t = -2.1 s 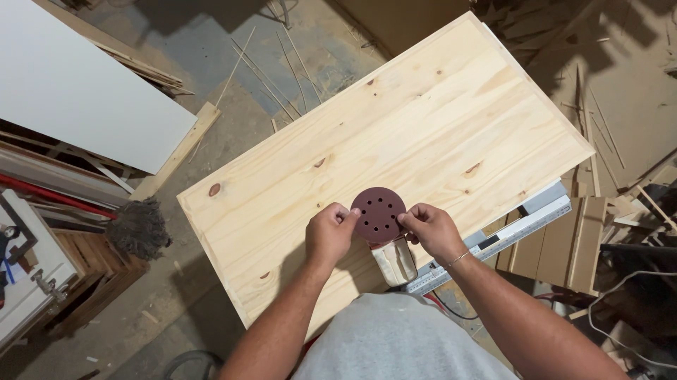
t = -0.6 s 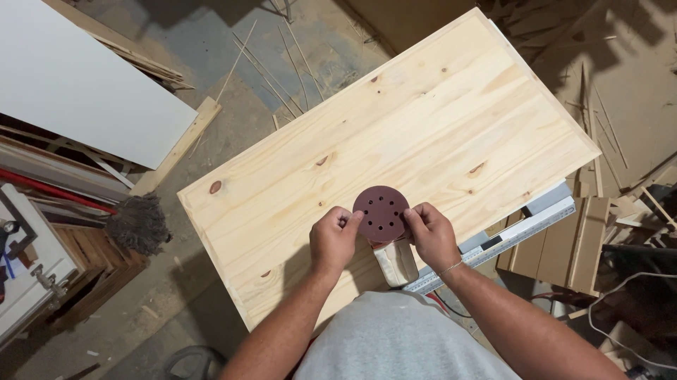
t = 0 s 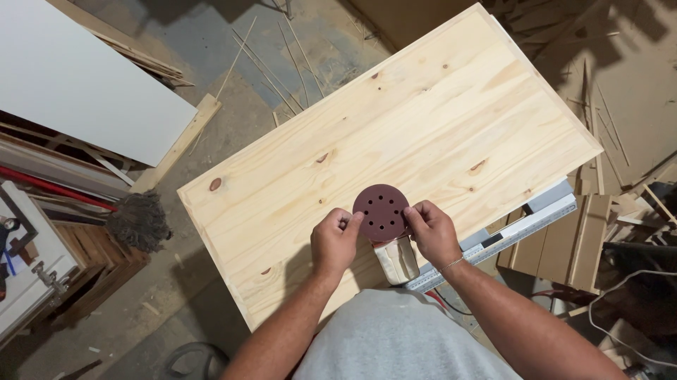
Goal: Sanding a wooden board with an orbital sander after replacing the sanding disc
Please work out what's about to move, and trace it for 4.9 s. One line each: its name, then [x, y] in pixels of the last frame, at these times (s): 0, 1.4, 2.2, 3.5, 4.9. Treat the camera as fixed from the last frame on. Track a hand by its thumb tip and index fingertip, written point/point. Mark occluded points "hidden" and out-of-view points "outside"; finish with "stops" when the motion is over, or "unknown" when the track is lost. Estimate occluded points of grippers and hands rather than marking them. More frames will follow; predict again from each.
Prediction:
orange and black orbital sander: [390, 248] [384, 243] [379, 240] [340, 228] [381, 226]
left hand: [360, 218]/[353, 228] [368, 226]/[351, 203] [387, 235]/[362, 185] [333, 226]/[315, 209] [314, 254]/[310, 259]
right hand: [409, 209]/[408, 219] [378, 209]/[382, 186] [339, 243]/[332, 188] [361, 216]/[367, 216] [375, 233]/[371, 204]

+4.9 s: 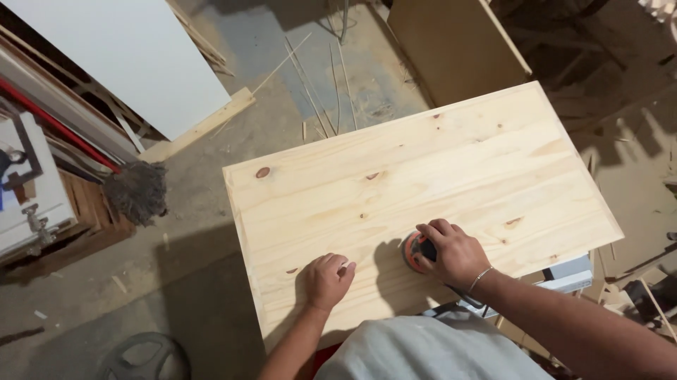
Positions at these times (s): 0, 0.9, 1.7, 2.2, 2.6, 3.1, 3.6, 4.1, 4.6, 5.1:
orange and black orbital sander: [425, 253] [435, 259] [416, 251] [396, 227] [372, 199] [367, 172] [358, 172] [361, 176] [391, 202] [393, 200]
left hand: [349, 265]/[344, 269] [270, 278]/[266, 274] [265, 252]/[242, 254] [263, 252]/[240, 256] [262, 252]/[240, 257] [263, 252]/[242, 257] [262, 252]/[241, 257] [264, 253]/[243, 257] [329, 235]/[315, 207] [353, 217]/[359, 194]
right hand: [419, 258]/[420, 230] [432, 263]/[436, 236] [413, 258]/[419, 221] [391, 230]/[397, 193] [367, 205]/[373, 167] [360, 176]/[366, 136] [353, 175]/[356, 135] [357, 180]/[359, 140] [388, 211]/[394, 170] [389, 211]/[404, 174]

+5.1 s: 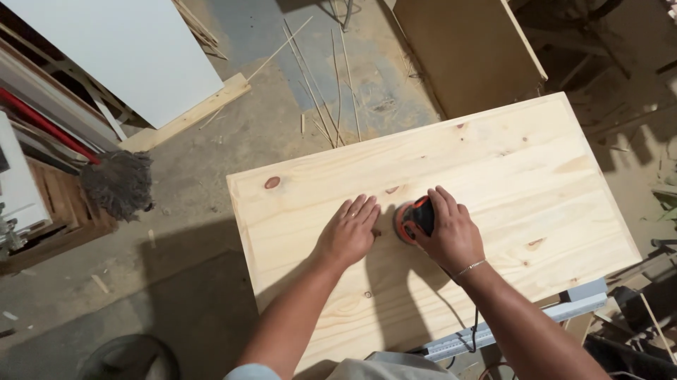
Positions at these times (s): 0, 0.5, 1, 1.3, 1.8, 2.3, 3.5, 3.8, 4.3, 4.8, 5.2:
orange and black orbital sander: [418, 220] [389, 194] [365, 189] [389, 176] [462, 156] [527, 147] [539, 151] [514, 156] [495, 127] [440, 134] [397, 141]
left hand: [372, 234]/[378, 209] [364, 281]/[350, 245] [363, 282]/[349, 246] [363, 280]/[351, 245] [393, 232]/[376, 197] [396, 227]/[378, 191] [397, 225]/[381, 189] [396, 225]/[380, 189] [396, 228]/[380, 190] [398, 232]/[380, 195] [373, 285]/[356, 247]
right hand: [413, 231]/[432, 192] [383, 200]/[395, 161] [358, 194]/[366, 152] [381, 184]/[389, 146] [457, 159]/[474, 122] [523, 146]/[550, 114] [534, 147]/[560, 117] [508, 156]/[531, 121] [488, 127]/[512, 91] [436, 138]/[449, 98] [391, 144]/[399, 106]

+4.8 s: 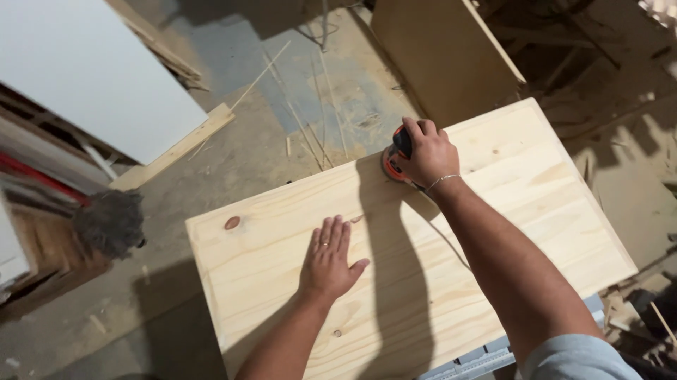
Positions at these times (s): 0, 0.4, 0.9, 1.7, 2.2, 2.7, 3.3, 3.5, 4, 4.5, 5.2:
orange and black orbital sander: [401, 158] [354, 171] [292, 200] [193, 240] [177, 257] [193, 311] [195, 379] [192, 350] outside [187, 337] outside
left hand: [367, 264]/[345, 225] [341, 324]/[320, 285] [252, 358]/[221, 339] [224, 364]/[226, 341] [220, 367]/[227, 346] [218, 344]/[245, 334] outside outside outside outside [226, 327]/[221, 314]
right hand: [397, 162]/[406, 121] [348, 175]/[351, 135] [288, 204]/[285, 164] [187, 247]/[173, 206] [173, 265]/[155, 228] [197, 323]/[173, 285] outside/[174, 359] [196, 365]/[174, 328] outside/[170, 369] [189, 351]/[167, 313] outside

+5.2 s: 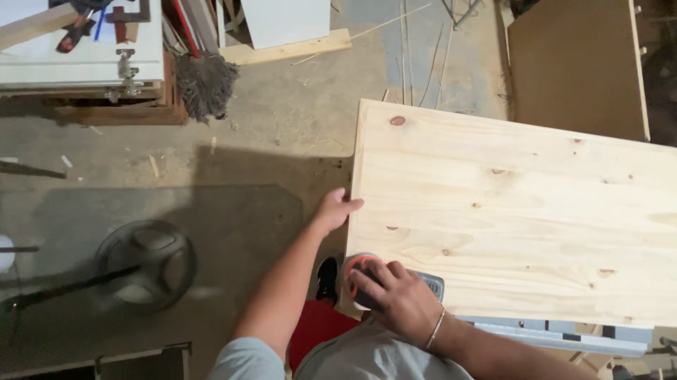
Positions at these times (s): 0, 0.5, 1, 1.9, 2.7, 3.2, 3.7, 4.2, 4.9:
orange and black orbital sander: [369, 283] [370, 236] [362, 155] [383, 109] [366, 219] [369, 288] [409, 299] [449, 295] [519, 306]
left hand: [362, 200]/[345, 191] [337, 192]/[356, 212] [365, 242]/[354, 239] [356, 242]/[357, 254] [319, 207]/[356, 222] [365, 192]/[344, 187] [360, 208]/[345, 205] [358, 200]/[344, 203] [419, 305]/[411, 261]
right hand: [368, 313]/[352, 271] [359, 249]/[358, 213] [357, 165]/[362, 122] [382, 114]/[389, 71] [362, 236]/[359, 197] [369, 311]/[352, 273] [409, 323]/[399, 286] [448, 319]/[452, 275] [512, 319]/[536, 282]

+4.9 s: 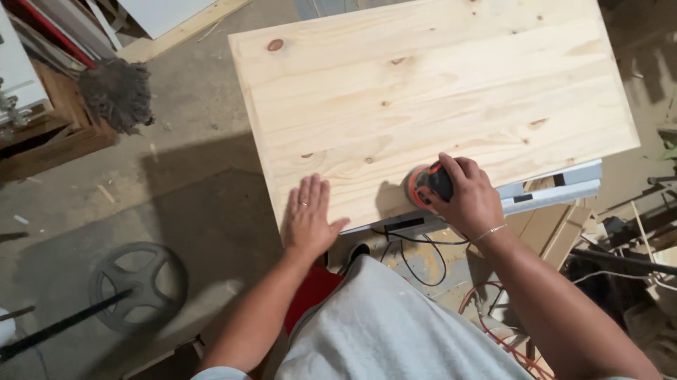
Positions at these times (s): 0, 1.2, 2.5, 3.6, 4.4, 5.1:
orange and black orbital sander: [431, 186] [446, 180] [411, 125] [357, 126] [357, 140] [312, 61]
left hand: [348, 221]/[325, 183] [415, 136]/[403, 98] [374, 175]/[364, 134] [343, 198]/[325, 154] [289, 157]/[251, 143] [283, 156]/[257, 157]
right hand: [428, 200]/[439, 156] [434, 192]/[456, 159] [410, 141]/[418, 98] [355, 140]/[353, 98] [363, 155]/[354, 113] [312, 72]/[308, 21]

